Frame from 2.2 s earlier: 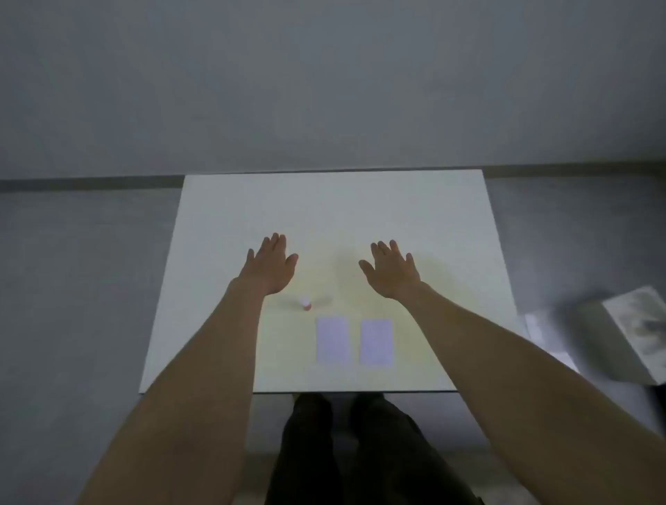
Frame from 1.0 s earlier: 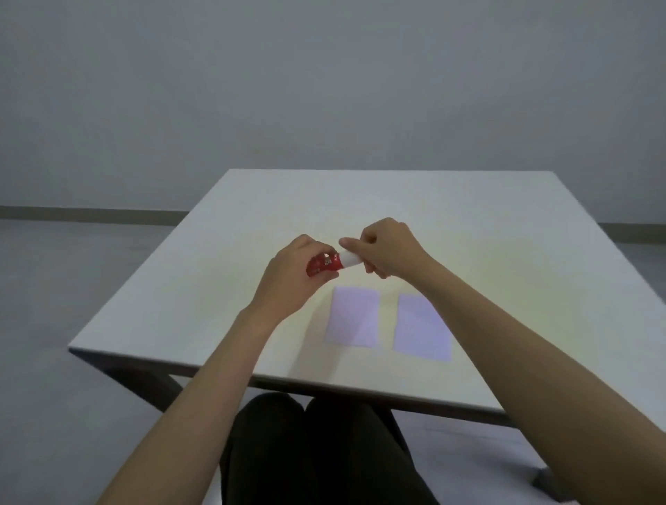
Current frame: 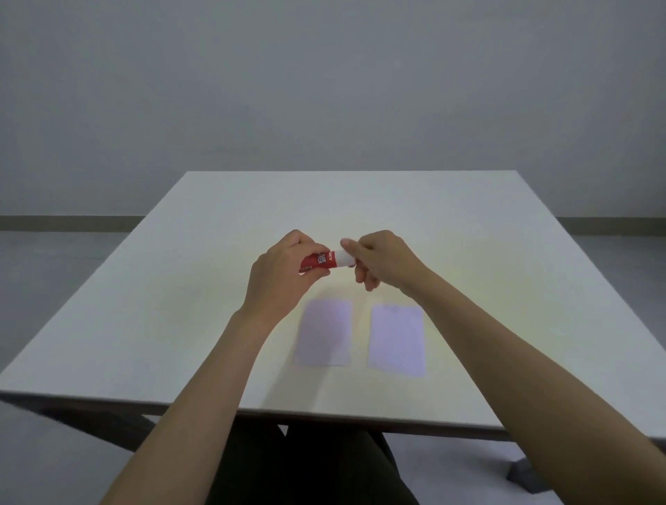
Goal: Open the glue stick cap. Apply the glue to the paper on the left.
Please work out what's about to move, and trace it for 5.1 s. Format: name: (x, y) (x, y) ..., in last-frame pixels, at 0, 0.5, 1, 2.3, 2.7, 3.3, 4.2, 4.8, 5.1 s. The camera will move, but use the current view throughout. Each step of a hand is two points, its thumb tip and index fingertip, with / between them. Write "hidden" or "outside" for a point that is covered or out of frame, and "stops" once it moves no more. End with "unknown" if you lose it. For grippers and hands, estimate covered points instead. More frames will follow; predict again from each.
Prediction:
red glue stick: (318, 261) (301, 277) (313, 282) (325, 284) (344, 278) (326, 312) (330, 332) (363, 326) (361, 342)
white glue stick cap: (344, 258) (430, 263) stops
left hand: (326, 268)/(326, 251) (297, 269)/(302, 265) (313, 271)/(319, 270) (325, 273)/(333, 269) (328, 306)/(319, 260) (308, 353)/(312, 293) (307, 360)/(310, 292) stops
right hand: (339, 241)/(352, 265) (430, 262)/(431, 258) (322, 311)/(333, 297) (342, 283)/(344, 321) (354, 282)/(345, 277) (331, 314)/(333, 312) (336, 337)/(333, 331) (366, 329)/(359, 323) (368, 350)/(358, 343)

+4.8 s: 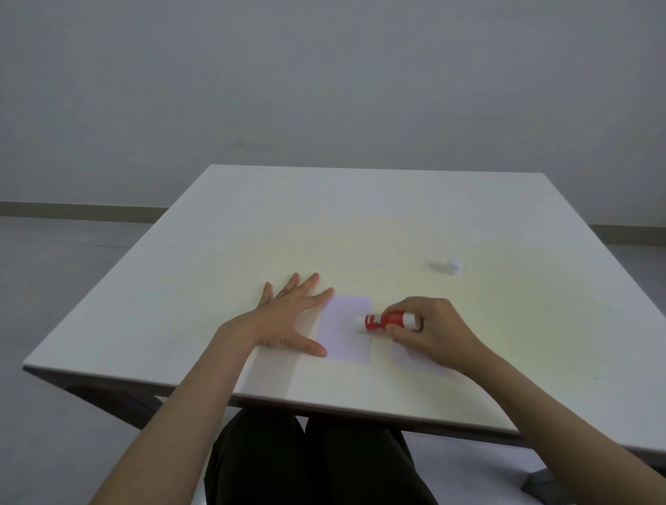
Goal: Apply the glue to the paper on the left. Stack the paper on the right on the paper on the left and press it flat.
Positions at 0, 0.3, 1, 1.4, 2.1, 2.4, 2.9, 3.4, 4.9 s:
red glue stick: (388, 322) (387, 337) (412, 298) (356, 321) (374, 301) (356, 287) (292, 243) (292, 254) (292, 254)
left hand: (326, 353)/(330, 287) (326, 355)/(331, 287) (325, 355)/(331, 286) (326, 355)/(331, 286) (331, 330)/(331, 282) (365, 280)/(372, 273) (298, 239)/(299, 254) (295, 251)/(297, 264) (297, 245)/(262, 228)
right hand: (388, 326)/(381, 319) (391, 347)/(381, 339) (414, 301)/(407, 298) (357, 323)/(349, 317) (381, 311)/(370, 309) (360, 299)/(344, 295) (427, 318)/(420, 300) (413, 329)/(407, 316) (326, 323)/(338, 292)

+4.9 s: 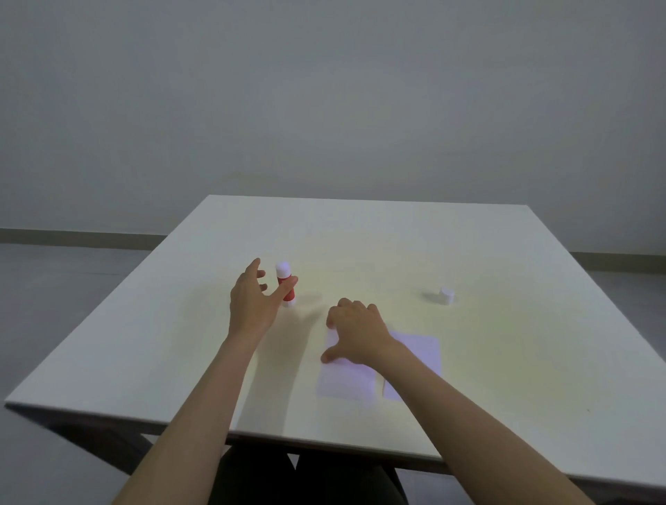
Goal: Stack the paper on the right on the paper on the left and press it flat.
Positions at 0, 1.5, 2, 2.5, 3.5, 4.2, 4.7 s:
pale purple paper sheet: (349, 368) (371, 306) (411, 342) (418, 364) (415, 370) (394, 362) (370, 357)
left hand: (293, 275)/(258, 258) (349, 300)/(349, 294) (384, 328)/(383, 327) (394, 353)/(394, 350) (386, 362)/(389, 357) (381, 386)/(380, 325) (361, 381)/(362, 316)
right hand: (320, 354)/(333, 322) (408, 286)/(401, 275) (433, 331)/(425, 316) (439, 353)/(432, 338) (433, 358)/(424, 341) (418, 359)/(408, 341) (384, 357)/(366, 331)

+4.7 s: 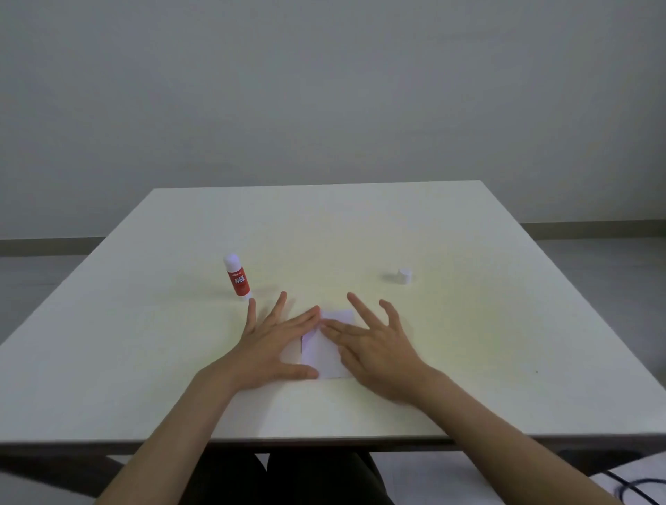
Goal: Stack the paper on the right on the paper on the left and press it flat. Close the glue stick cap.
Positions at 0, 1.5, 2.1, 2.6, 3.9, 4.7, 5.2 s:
red glue stick: (238, 278) (238, 278) (238, 278) (238, 278) (287, 284) (288, 285) (273, 287)
white glue stick cap: (405, 275) (405, 275) (405, 275) (405, 275) (405, 275) (405, 275) (379, 274)
left hand: (321, 370)/(320, 304) (321, 371)/(317, 303) (320, 373)/(317, 303) (319, 372)/(317, 304) (286, 279)/(292, 273) (303, 272)/(255, 264) (291, 289)/(266, 271)
right hand: (344, 343)/(325, 319) (365, 366)/(337, 338) (342, 362)/(310, 344) (347, 346)/(320, 324) (325, 299)/(305, 281) (283, 316)/(302, 276) (366, 281)/(380, 239)

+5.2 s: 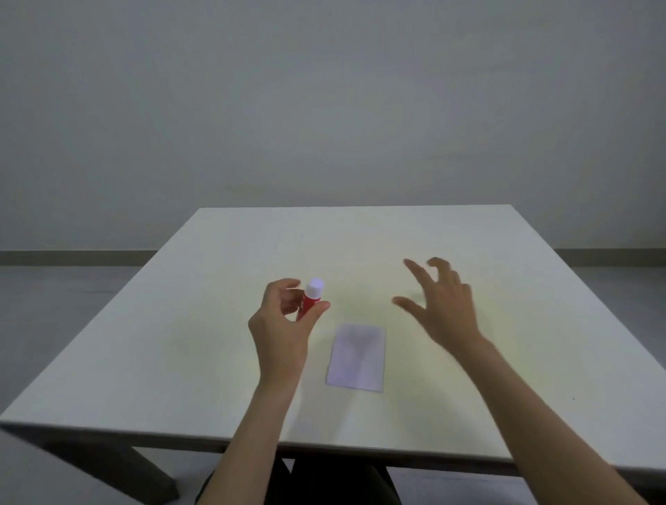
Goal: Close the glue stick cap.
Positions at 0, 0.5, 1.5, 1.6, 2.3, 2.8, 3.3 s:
red glue stick: (310, 300) (318, 304) (322, 315) (327, 319) (288, 294) stops
white glue stick cap: (407, 293) (379, 290) (344, 303) (348, 310) (286, 280) stops
left hand: (327, 302)/(305, 285) (337, 303)/(330, 292) (341, 316)/(336, 301) (346, 323)/(339, 307) (304, 290)/(280, 289) (306, 292)/(284, 289) (301, 291)/(285, 282)
right hand: (395, 298)/(410, 259) (375, 293)/(376, 280) (338, 296)/(341, 301) (339, 284)/(366, 318) (355, 349)/(347, 332) (349, 363)/(340, 340) (351, 353)/(340, 332)

